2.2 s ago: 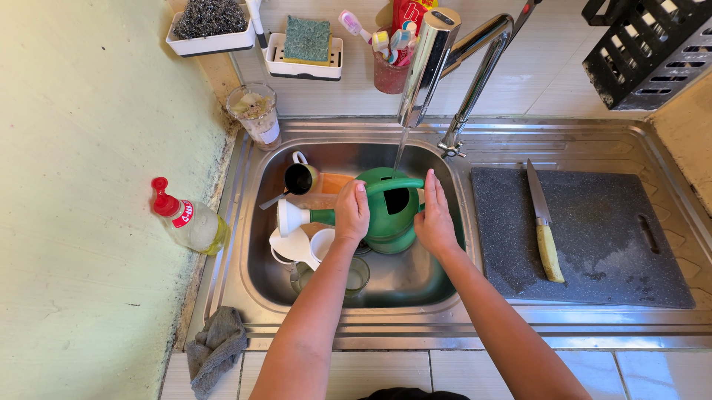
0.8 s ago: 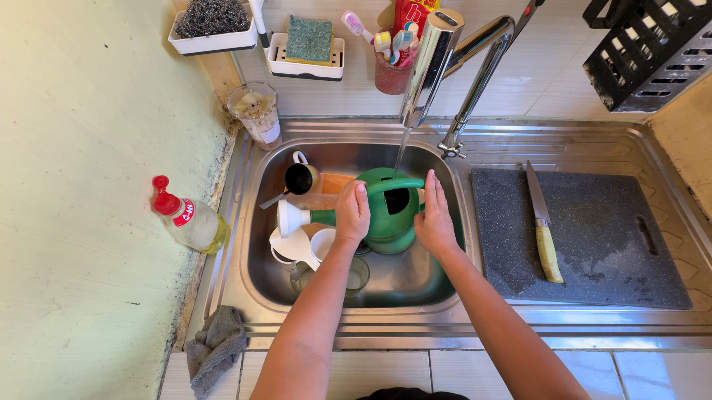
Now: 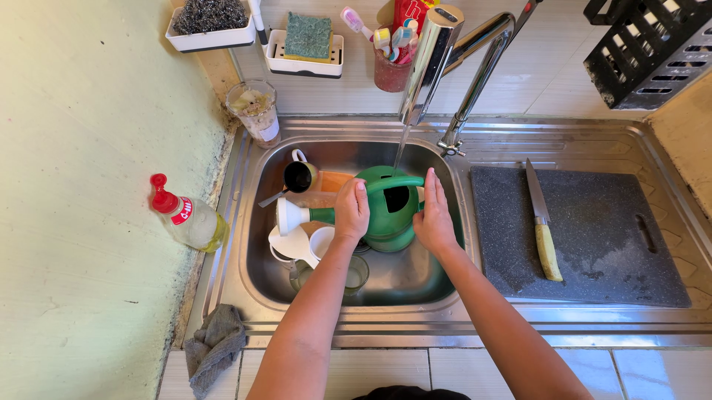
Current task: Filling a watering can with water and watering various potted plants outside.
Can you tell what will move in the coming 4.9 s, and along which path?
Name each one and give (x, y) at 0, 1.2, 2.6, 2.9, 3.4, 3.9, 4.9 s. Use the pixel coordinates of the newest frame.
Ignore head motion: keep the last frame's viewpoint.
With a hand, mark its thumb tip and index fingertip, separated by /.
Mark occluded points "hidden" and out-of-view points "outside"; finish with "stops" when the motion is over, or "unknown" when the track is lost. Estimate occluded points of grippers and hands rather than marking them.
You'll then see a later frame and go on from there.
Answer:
green watering can: (385, 210) (386, 210) (384, 209) (385, 208) (384, 208) (385, 210) (373, 190)
chrome faucet handle: (451, 148) (451, 148) (451, 148) (451, 148) (451, 148) (451, 148) (429, 127)
left hand: (360, 183)/(364, 185) (361, 183)/(365, 184) (359, 183)/(363, 185) (359, 183)/(363, 185) (358, 183)/(362, 185) (359, 184)/(363, 186) (345, 173)/(350, 175)
right hand: (424, 214)/(435, 167) (425, 215)/(436, 168) (423, 214)/(434, 166) (423, 214)/(433, 166) (423, 214)/(432, 166) (424, 214)/(433, 166) (440, 130)/(446, 140)

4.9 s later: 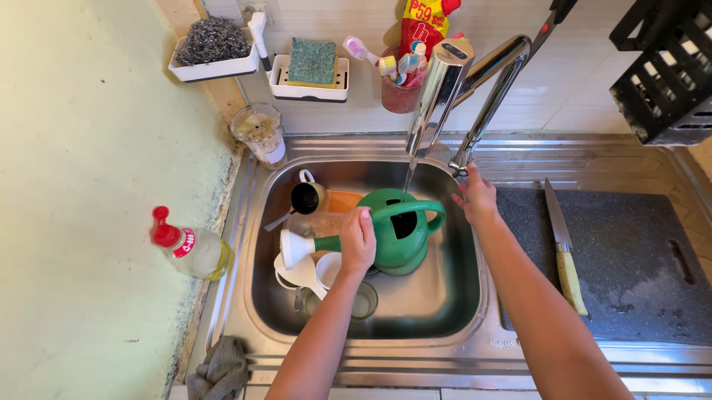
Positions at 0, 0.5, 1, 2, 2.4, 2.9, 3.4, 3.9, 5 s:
green watering can: (392, 232) (395, 218) (397, 218) (400, 219) (401, 223) (405, 238) (395, 269) (291, 367) outside
left hand: (364, 211)/(369, 212) (369, 201)/(372, 203) (369, 200)/(374, 202) (375, 200)/(379, 202) (393, 193)/(387, 208) (405, 203)/(401, 214) (408, 211)/(401, 222) (233, 348)/(254, 337) outside
right hand: (470, 167)/(476, 175) (477, 154)/(469, 165) (474, 155)/(479, 171) (493, 168)/(468, 169) (448, 187)/(440, 201) (441, 201)/(440, 222) (429, 243)/(436, 245) (316, 300)/(329, 297) outside

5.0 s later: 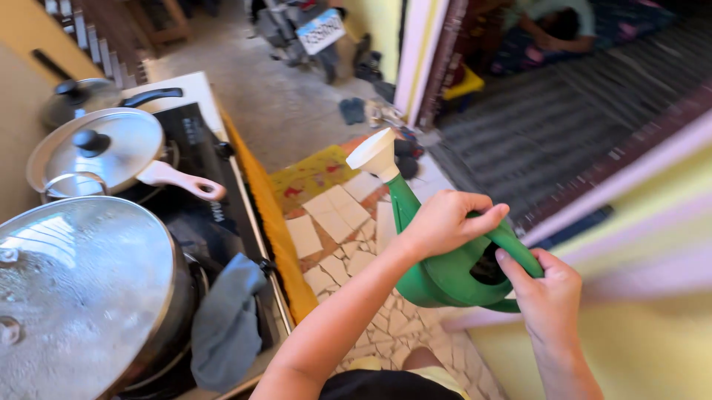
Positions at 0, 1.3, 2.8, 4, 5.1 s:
green watering can: (456, 264) (224, 52) outside outside outside
brown slatted metal gate: (91, 39) (91, 39) outside outside outside
left hand: (504, 211)/(487, 221) outside/(217, 15) outside outside outside
right hand: (502, 254)/(506, 259) (246, 40)/(252, 43) outside outside outside

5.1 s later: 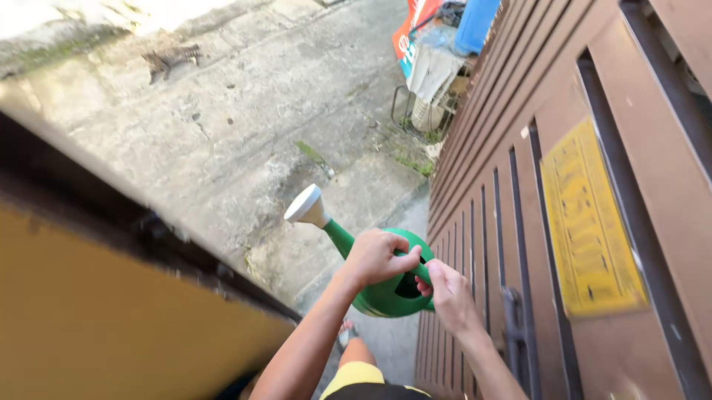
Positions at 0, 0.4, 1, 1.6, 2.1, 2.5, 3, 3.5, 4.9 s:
green watering can: (389, 276) (393, 187) (358, 138) (285, 84) (231, 110) (234, 126) (253, 161) (246, 164) (199, 127)
brown slatted metal gate: (567, 222) (567, 222) (567, 222) (567, 222) (567, 222) (567, 222) (567, 222) (438, 218) outside
left hand: (420, 252)/(404, 259) (418, 163)/(401, 172) (371, 103)/(362, 119) (281, 57)/(272, 61) (206, 87)/(195, 90) (214, 109)/(211, 118) (296, 172)/(300, 177) (337, 224)/(362, 226) (207, 170)/(205, 194)
right hand: (434, 265)/(421, 278) (425, 187)/(412, 195) (378, 116)/(371, 134) (282, 69)/(287, 82) (211, 98)/(229, 107) (204, 133)/(223, 134) (215, 156)/(231, 156) (205, 159)/(224, 158) (165, 108)/(182, 113)

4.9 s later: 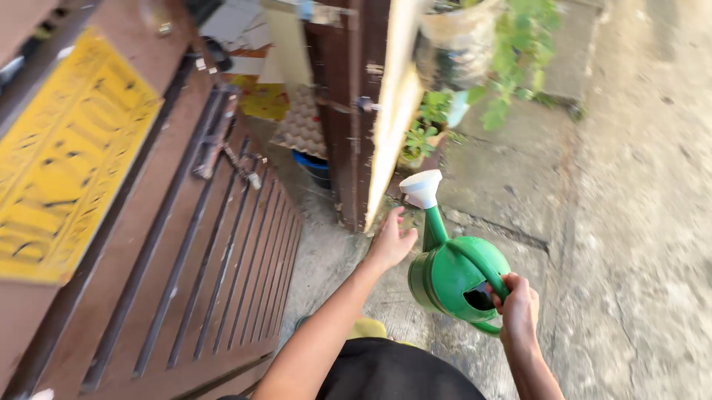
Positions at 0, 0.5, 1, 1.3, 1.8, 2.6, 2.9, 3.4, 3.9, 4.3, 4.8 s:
green watering can: (461, 280) (551, 285) (634, 224) (678, 166) (682, 36) outside outside outside outside outside outside
left hand: (415, 231)/(400, 208) (569, 251)/(579, 225) (654, 210)/(691, 208) outside outside outside outside (484, 4)/(469, 3) outside stops
right hand: (513, 276)/(493, 286) (612, 300)/(583, 302) (695, 242)/(665, 242) outside/(703, 183) outside/(695, 56) outside outside outside outside outside outside

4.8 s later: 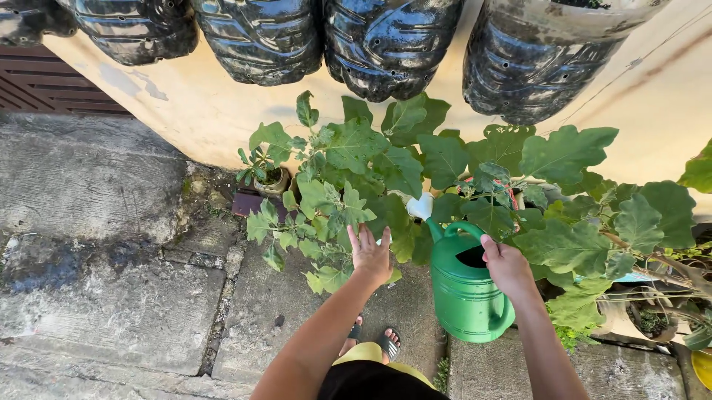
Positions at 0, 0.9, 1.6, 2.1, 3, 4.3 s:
green watering can: (469, 283) (471, 279) (468, 277) (469, 289) (423, 297) (474, 295)
left hand: (391, 269)/(386, 227) (394, 268)/(388, 225) (396, 268)/(390, 226) (394, 266)/(390, 226) (379, 280)/(383, 241) (436, 261)/(446, 225)
right hand: (485, 237)/(487, 263) (480, 228)/(485, 253) (474, 227)/(481, 251) (475, 236)/(480, 260) (453, 294)/(446, 314) (518, 267)/(505, 284)

